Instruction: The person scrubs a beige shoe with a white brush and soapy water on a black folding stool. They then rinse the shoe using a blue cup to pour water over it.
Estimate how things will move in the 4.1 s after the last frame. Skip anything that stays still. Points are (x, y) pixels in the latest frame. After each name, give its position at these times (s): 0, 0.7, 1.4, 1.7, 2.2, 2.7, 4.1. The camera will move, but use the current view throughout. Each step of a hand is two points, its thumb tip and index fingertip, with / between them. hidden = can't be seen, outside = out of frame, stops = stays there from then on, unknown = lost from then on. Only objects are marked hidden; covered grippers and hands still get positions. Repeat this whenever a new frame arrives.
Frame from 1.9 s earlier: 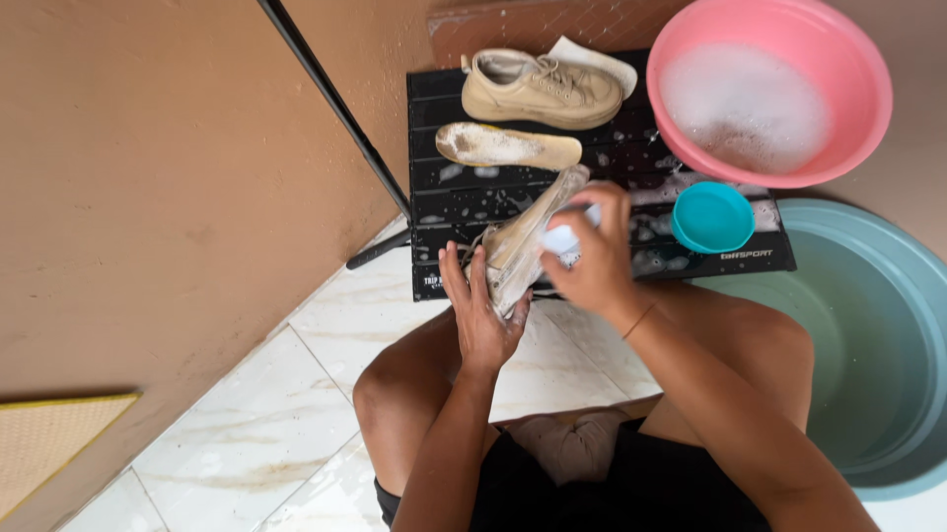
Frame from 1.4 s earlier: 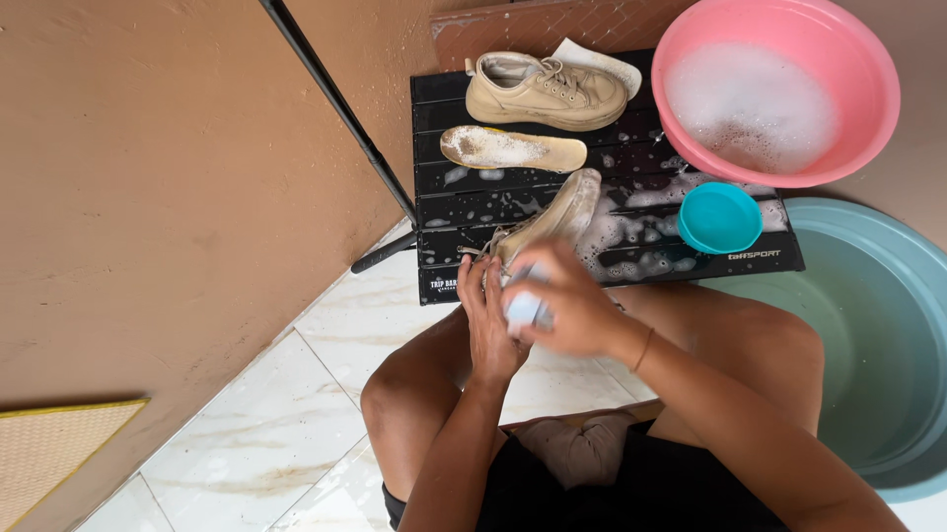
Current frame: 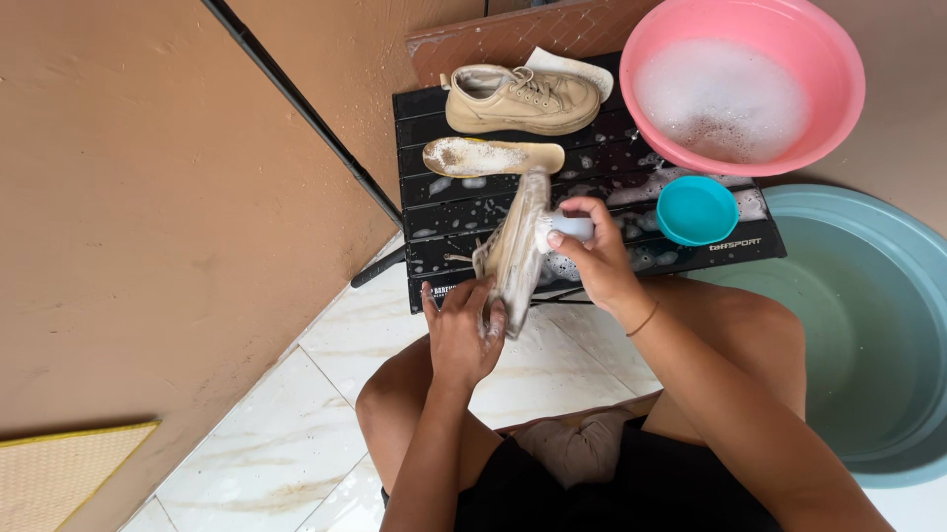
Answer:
beige sneaker: (516, 254) (510, 290) (518, 276) (529, 280) (532, 279) (525, 285) (522, 281)
white scrub brush: (565, 229) (560, 235) (559, 242) (556, 233) (561, 230) (551, 265) (563, 225)
left hand: (501, 306)/(496, 281) (495, 300)/(514, 258) (523, 293)/(492, 263) (544, 295)/(513, 259) (535, 301)/(515, 256) (525, 300)/(515, 251) (526, 295)/(513, 252)
right hand: (555, 236)/(570, 207) (552, 239)/(556, 212) (539, 260)/(554, 213) (541, 245)/(550, 210) (548, 247)/(545, 224) (539, 284)/(536, 253) (554, 235)/(558, 215)

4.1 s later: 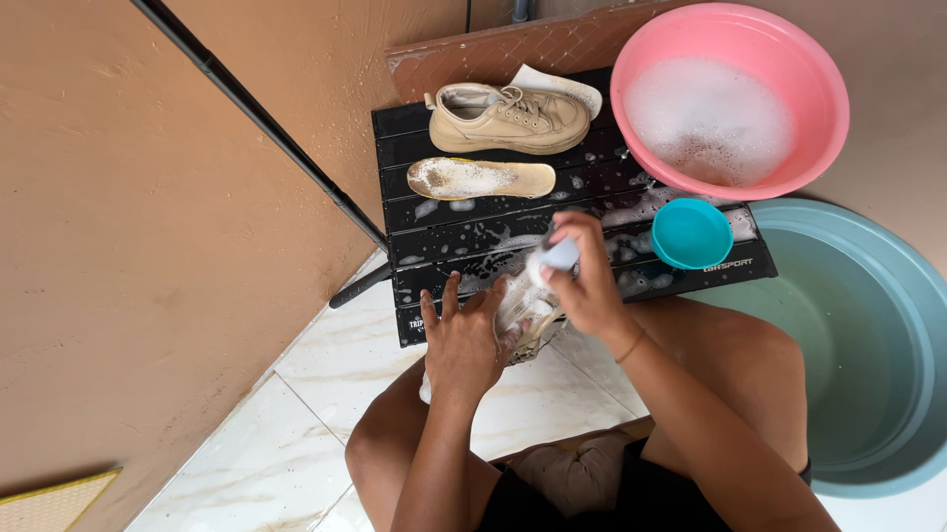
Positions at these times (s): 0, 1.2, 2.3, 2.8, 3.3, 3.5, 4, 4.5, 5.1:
white scrub brush: (558, 254) (542, 263) (556, 256) (548, 260) (563, 240) (545, 273) (563, 261) (577, 259) (576, 260)
right hand: (548, 265)/(552, 244) (528, 277)/(530, 250) (535, 266)/(549, 239) (528, 266)/(540, 244) (548, 249)/(559, 228) (524, 291)/(532, 262) (545, 267)/(561, 250) (558, 261)/(577, 248) (558, 264)/(577, 249)

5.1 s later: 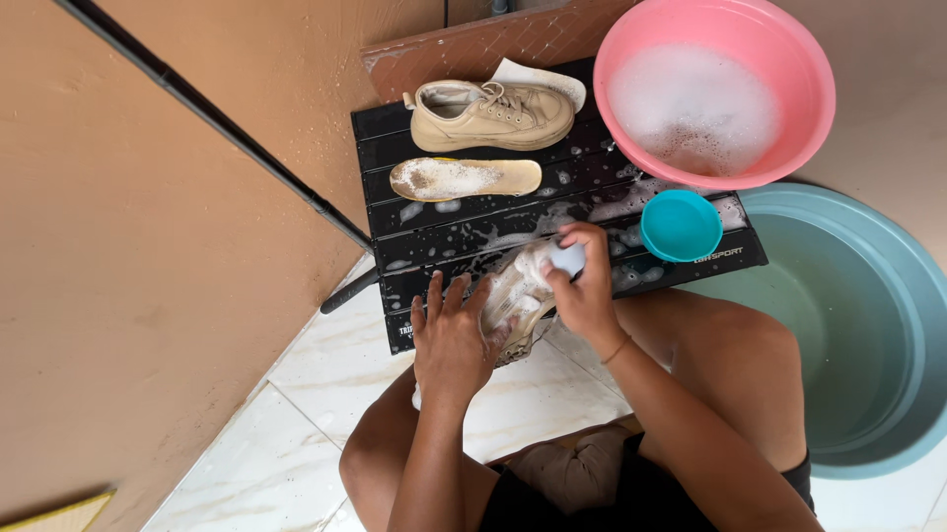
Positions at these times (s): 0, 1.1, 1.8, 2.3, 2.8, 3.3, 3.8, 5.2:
beige sneaker: (509, 307) (509, 312) (508, 312) (501, 316) (500, 316) (502, 311) (479, 323) (489, 317)
white scrub brush: (565, 259) (550, 250) (544, 242) (549, 241) (546, 236) (547, 232) (496, 306) (512, 290)
left hand: (512, 321)/(491, 283) (511, 324)/(492, 283) (512, 329)/(491, 280) (503, 343)/(483, 299) (501, 340)/(482, 296) stops
right hand: (547, 264)/(566, 248) (530, 257)/(544, 229) (533, 251)/(541, 226) (533, 249)/(547, 230) (530, 240)/(545, 218) (524, 233)/(547, 217) (468, 330)/(486, 303) (487, 313)/(501, 282)

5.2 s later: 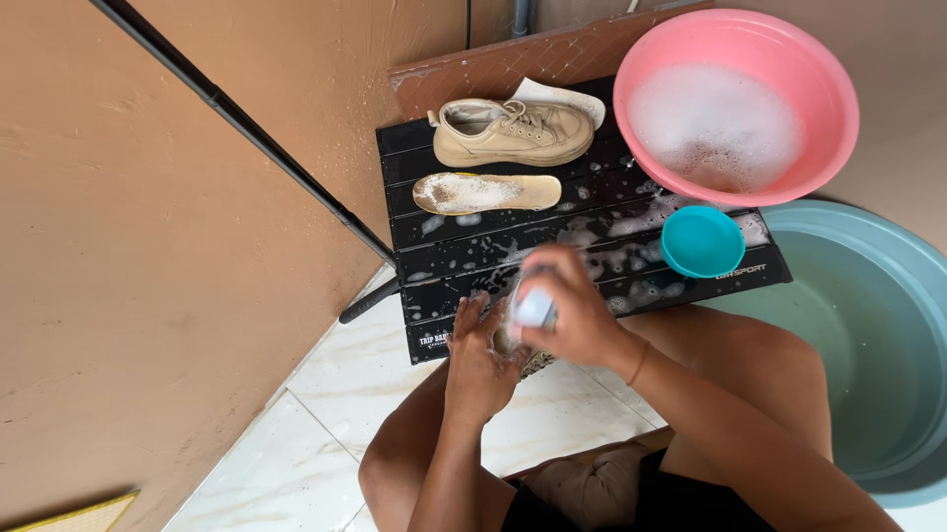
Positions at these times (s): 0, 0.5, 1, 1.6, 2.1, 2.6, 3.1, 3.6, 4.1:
white scrub brush: (533, 304) (570, 245) (573, 261) (563, 259) (564, 254) (563, 264) (566, 257) (537, 297) (541, 296)
right hand: (508, 327)/(522, 296) (553, 250)/(573, 231) (556, 265)/(568, 246) (547, 263)/(559, 243) (546, 259)/(557, 239) (542, 269)/(554, 251) (545, 264)/(565, 242) (521, 313)/(526, 292) (518, 310)/(521, 284)

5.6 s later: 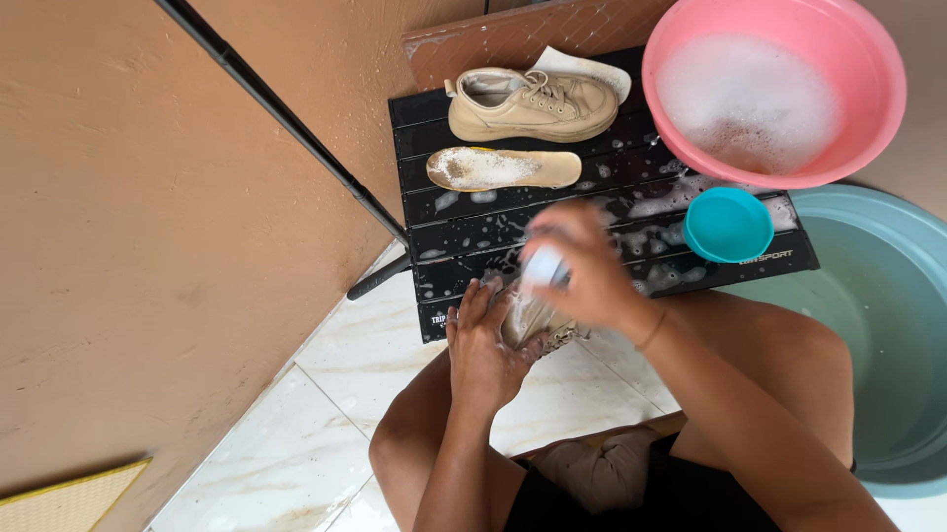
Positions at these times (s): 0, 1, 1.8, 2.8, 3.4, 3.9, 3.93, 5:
beige sneaker: (527, 321) (546, 279) (507, 443) stops
white scrub brush: (545, 266) (605, 206) (576, 238) (587, 243) (590, 242) (590, 240) (590, 240) (594, 233)
left hand: (544, 344)/(517, 293) (556, 325)/(520, 277) (569, 282)/(539, 233) (537, 273)/(512, 235) (540, 275)/(515, 235) (560, 285)/(539, 246) (569, 296)/(552, 257) (601, 391)/(603, 368)
right hand: (529, 280)/(527, 253) (627, 188)/(613, 170) (552, 253)/(572, 219) (573, 255)/(585, 205) (579, 251)/(592, 199) (580, 251)/(593, 198) (580, 252)/(593, 199) (578, 233)/(583, 181)

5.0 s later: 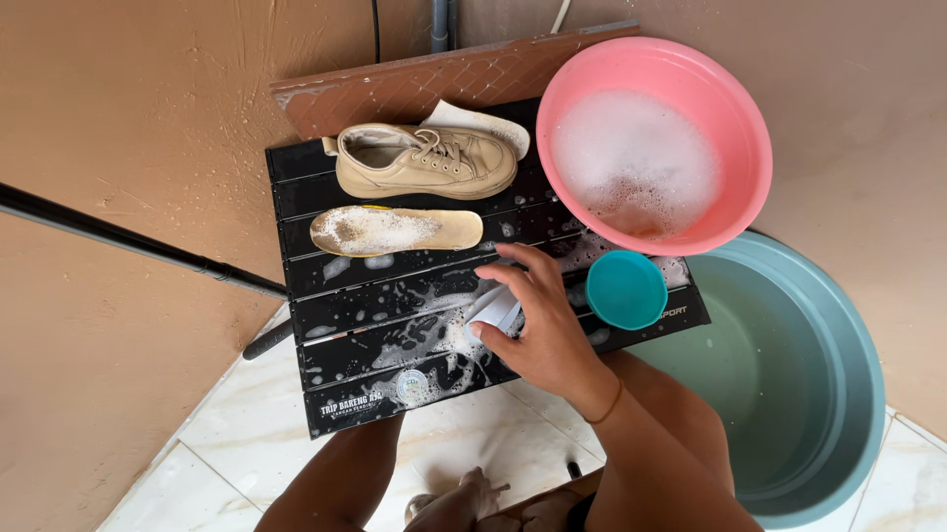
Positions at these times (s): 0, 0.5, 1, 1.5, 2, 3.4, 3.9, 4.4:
beige sneaker: (432, 510) (445, 502) (503, 435) (480, 447) (405, 351) (375, 375) (377, 377) (385, 389)
white scrub brush: (496, 312) (496, 312) (496, 312) (496, 312) (483, 323) (496, 347) (495, 338) (504, 323)
left hand: (525, 445)/(527, 417) (524, 448)/(526, 419) (501, 447)/(499, 418) (428, 462)/(419, 451) (357, 337)/(360, 337) (432, 378)/(418, 328) (455, 380)/(454, 336) (462, 381)/(452, 346)
right hand: (476, 326)/(477, 272) (475, 327)/(477, 274) (508, 315)/(511, 269) (520, 306)/(522, 264) (472, 349)/(465, 299) (480, 382)/(498, 309) (485, 366)/(500, 314) (495, 337)/(509, 307)

